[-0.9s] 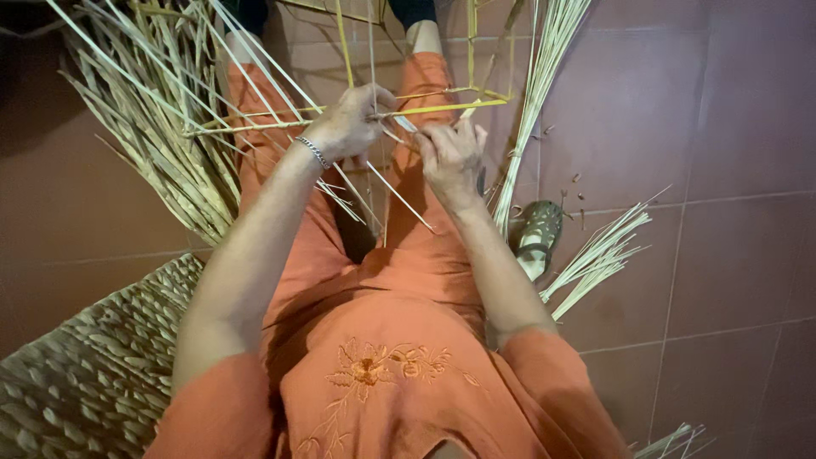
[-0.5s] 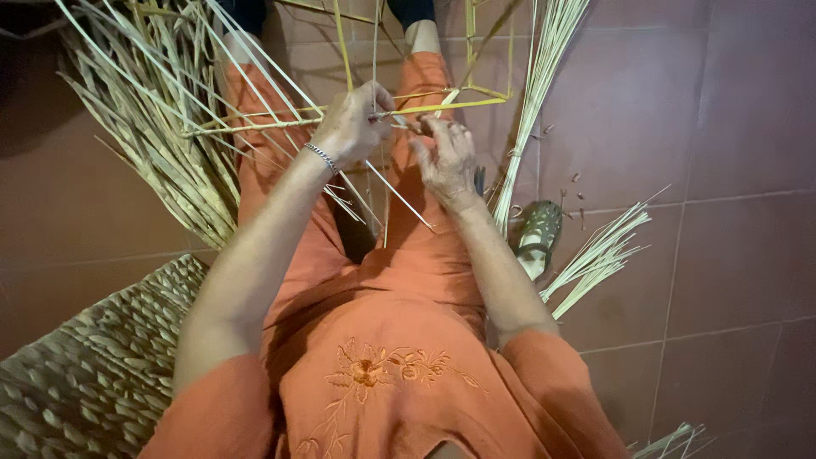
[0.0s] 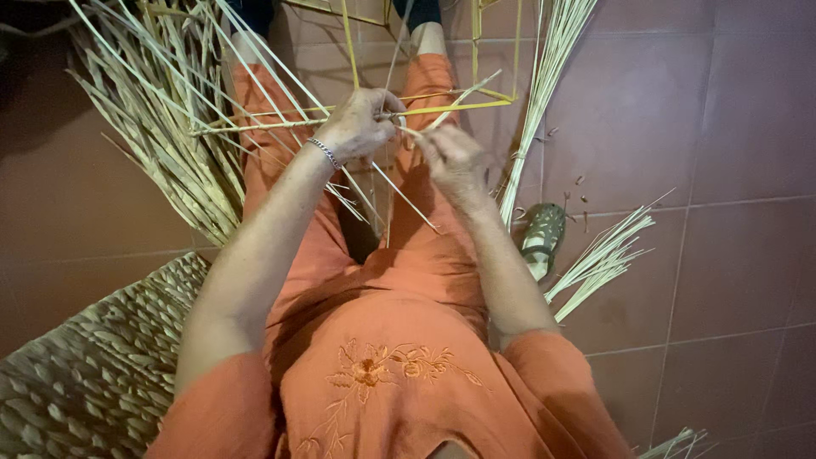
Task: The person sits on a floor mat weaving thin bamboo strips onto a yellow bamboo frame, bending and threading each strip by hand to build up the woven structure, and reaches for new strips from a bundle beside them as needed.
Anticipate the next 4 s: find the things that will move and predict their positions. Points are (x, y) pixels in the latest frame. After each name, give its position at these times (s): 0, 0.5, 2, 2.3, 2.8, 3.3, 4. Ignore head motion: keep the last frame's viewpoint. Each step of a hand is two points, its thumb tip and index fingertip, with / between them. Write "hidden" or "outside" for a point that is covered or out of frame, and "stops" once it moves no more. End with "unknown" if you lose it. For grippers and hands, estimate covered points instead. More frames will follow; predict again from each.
yellow bamboo frame: (375, 84) (375, 82) (381, 107) (384, 108) (385, 111) (379, 113) (378, 113)
flat pale weaving strip: (440, 120) (446, 103) (448, 198) (449, 198) (449, 199) (448, 199) (450, 192)
thin bamboo stick: hidden hidden hidden hidden (525, 215) (512, 302) (541, 220)
right hand: (414, 136)/(417, 131) (436, 115)/(444, 112) (508, 214)/(511, 212) (507, 215)/(521, 217) (502, 232)/(509, 236) (510, 384)/(513, 386) (512, 260)/(515, 255)

